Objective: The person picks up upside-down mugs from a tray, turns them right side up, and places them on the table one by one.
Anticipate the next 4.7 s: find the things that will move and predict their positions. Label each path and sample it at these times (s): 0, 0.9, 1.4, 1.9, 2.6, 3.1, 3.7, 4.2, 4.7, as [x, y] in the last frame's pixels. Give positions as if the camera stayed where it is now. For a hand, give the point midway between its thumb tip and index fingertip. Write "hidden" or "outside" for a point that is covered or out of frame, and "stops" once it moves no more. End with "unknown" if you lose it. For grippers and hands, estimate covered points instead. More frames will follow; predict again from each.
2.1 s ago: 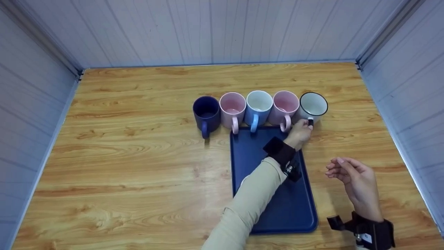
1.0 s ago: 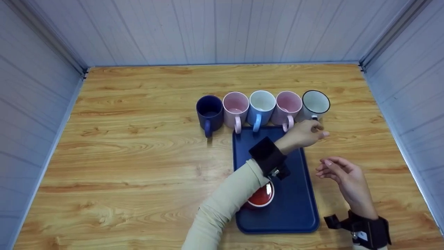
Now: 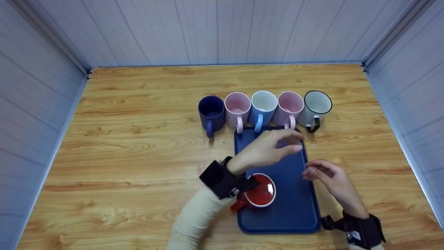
red mug with white interior: [259, 191] [259, 191] [259, 191] [259, 191] [259, 190] [258, 184] [254, 174] [259, 168] [261, 162]
left hand: [301, 142] [245, 182] [242, 203] [244, 203] [243, 200] [242, 192] [240, 180] [244, 176] [245, 174]
right hand: [305, 165] [298, 172] [291, 180] [290, 180] [291, 181] [290, 181] [282, 190] [261, 201] [255, 190]

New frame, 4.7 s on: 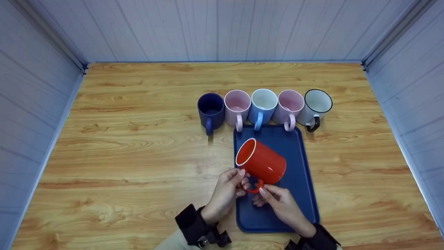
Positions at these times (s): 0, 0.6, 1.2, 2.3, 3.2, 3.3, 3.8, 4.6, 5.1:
red mug with white interior: [261, 161] [266, 158] [268, 158] [283, 155] [333, 147] [338, 145] [346, 134] [339, 125] [340, 120]
left hand: [245, 173] [249, 173] [254, 177] [256, 177] [233, 166] [231, 166] [221, 164] stops
right hand: [255, 189] [259, 181] [267, 180] [292, 176] [340, 166] [345, 163] [354, 149] [350, 137] [349, 131]

